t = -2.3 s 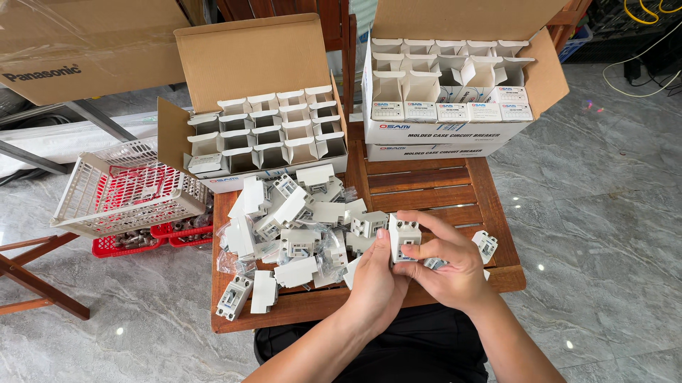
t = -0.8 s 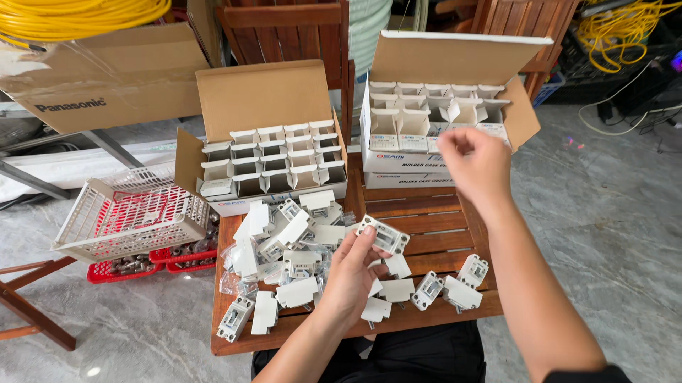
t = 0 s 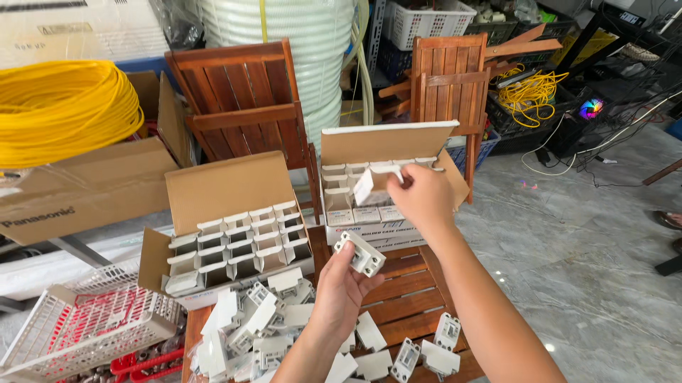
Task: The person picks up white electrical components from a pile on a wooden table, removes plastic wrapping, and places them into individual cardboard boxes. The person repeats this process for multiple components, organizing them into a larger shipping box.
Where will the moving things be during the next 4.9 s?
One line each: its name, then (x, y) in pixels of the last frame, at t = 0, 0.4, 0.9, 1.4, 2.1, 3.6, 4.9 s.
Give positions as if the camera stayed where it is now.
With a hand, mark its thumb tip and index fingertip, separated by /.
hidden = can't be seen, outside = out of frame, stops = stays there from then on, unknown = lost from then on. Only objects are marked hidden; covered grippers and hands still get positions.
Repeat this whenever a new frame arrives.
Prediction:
white circuit breaker: (359, 253) (382, 291) (396, 302) (411, 291) (401, 298) stops
small white cardboard box: (377, 184) (391, 267) (387, 281) (384, 289) (387, 281) (394, 289) (398, 296)
left hand: (349, 243)/(368, 246) (369, 281)/(379, 286) (378, 287)/(391, 296) (370, 286)/(385, 306) (374, 297)/(383, 285) (380, 308)/(384, 286) (303, 319)/(304, 315)
right hand: (393, 177)/(409, 196) (403, 268)/(415, 276) (414, 300)/(409, 286) (419, 308)/(420, 283) (409, 305)/(405, 281) (402, 312)/(407, 308) (316, 344)/(314, 329)

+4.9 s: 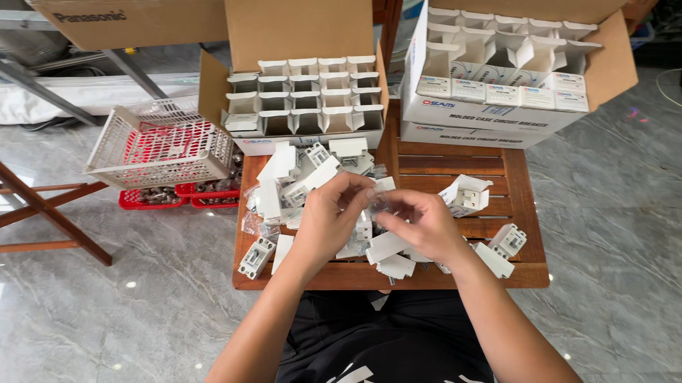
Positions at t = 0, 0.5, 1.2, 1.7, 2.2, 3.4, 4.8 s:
small clear plastic bag of screws: (376, 204) (400, 210) (406, 218) (410, 217) (416, 220) (479, 198) (452, 192)
left hand: (370, 191)/(372, 188) (400, 214)/(399, 209) (402, 221)/(403, 220) (405, 218)/(406, 215) (414, 229)/(411, 220) (479, 199)/(478, 200) (452, 195)/(450, 190)
right hand: (376, 218)/(375, 204) (406, 216)/(405, 213) (410, 223)/(408, 220) (408, 227)/(408, 212) (414, 225)/(410, 220) (487, 203)/(484, 201) (462, 198)/(461, 200)

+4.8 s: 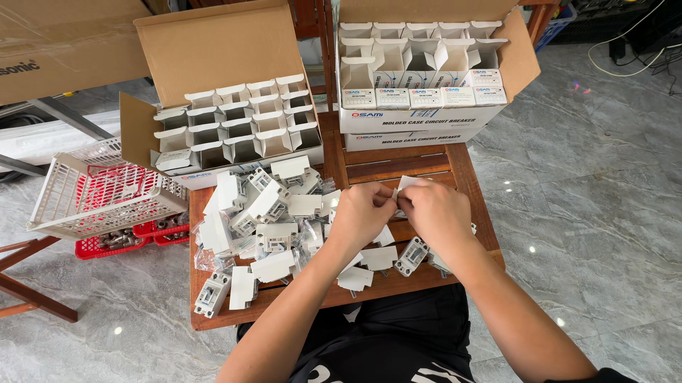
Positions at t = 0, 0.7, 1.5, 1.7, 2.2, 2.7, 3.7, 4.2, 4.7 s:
small white cardboard box: (406, 194) (404, 194) (415, 198) (412, 204) (413, 207) (414, 204) stops
left hand: (392, 200)/(392, 195) (390, 203)/(390, 197) (403, 211)/(406, 203) (400, 205)/(401, 197) (404, 204)/(416, 191) (403, 205)/(414, 185) (398, 206)/(412, 191) (395, 204)/(406, 202) (394, 205)/(405, 201)
right hand: (405, 200)/(406, 203) (404, 203)/(404, 202) (428, 195)/(430, 190) (428, 195)/(420, 188) (424, 204)/(417, 193) (423, 207)/(419, 184) (421, 210)/(415, 195) (421, 213)/(415, 201) (419, 215)/(412, 205)

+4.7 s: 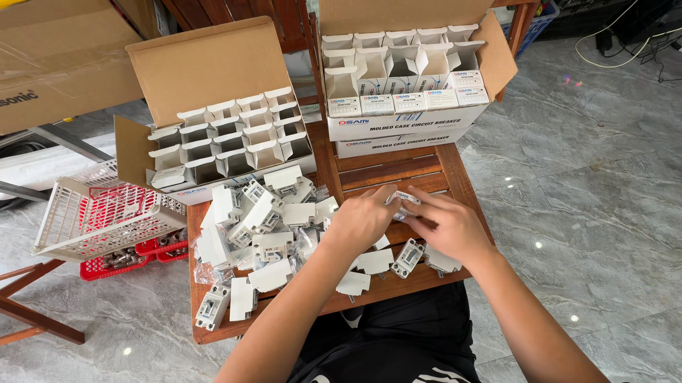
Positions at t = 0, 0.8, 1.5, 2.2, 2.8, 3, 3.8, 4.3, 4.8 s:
small white cardboard box: (403, 203) (461, 57) (462, 56) (451, 70) (436, 85) (434, 92) (421, 94) stops
white circuit breaker: (380, 242) (380, 242) (380, 242) (380, 242) (380, 242) (380, 242) (372, 231) (356, 242) (355, 248)
left hand: (386, 210)/(397, 205) (448, 73)/(457, 44) (458, 70)/(458, 41) (418, 90)/(425, 77) (426, 99)/(416, 88) (416, 116)/(416, 113) (340, 263)/(339, 250) (355, 260)/(346, 226) (359, 278)/(345, 216)
right hand: (410, 218)/(403, 208) (452, 74)/(456, 32) (468, 73)/(460, 42) (465, 74)/(449, 56) (452, 102)/(440, 97) (451, 110)/(438, 98) (372, 248)/(377, 213) (366, 265)/(364, 223) (380, 244)/(362, 225)

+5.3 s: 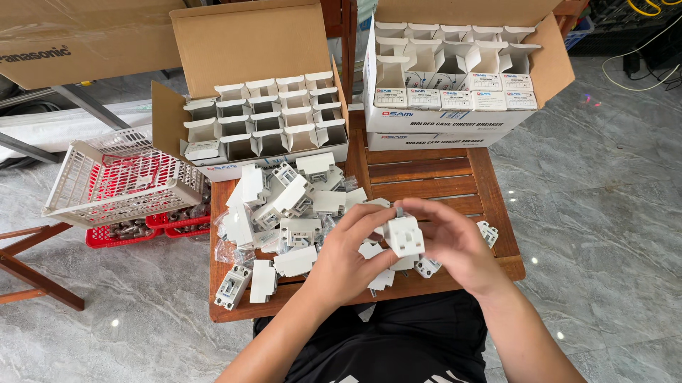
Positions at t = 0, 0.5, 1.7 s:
left hand: (406, 252)/(395, 211) (384, 240)/(389, 206) (398, 243)/(398, 206)
right hand: (410, 255)/(404, 205) (402, 274)/(408, 199) (411, 246)/(407, 204)

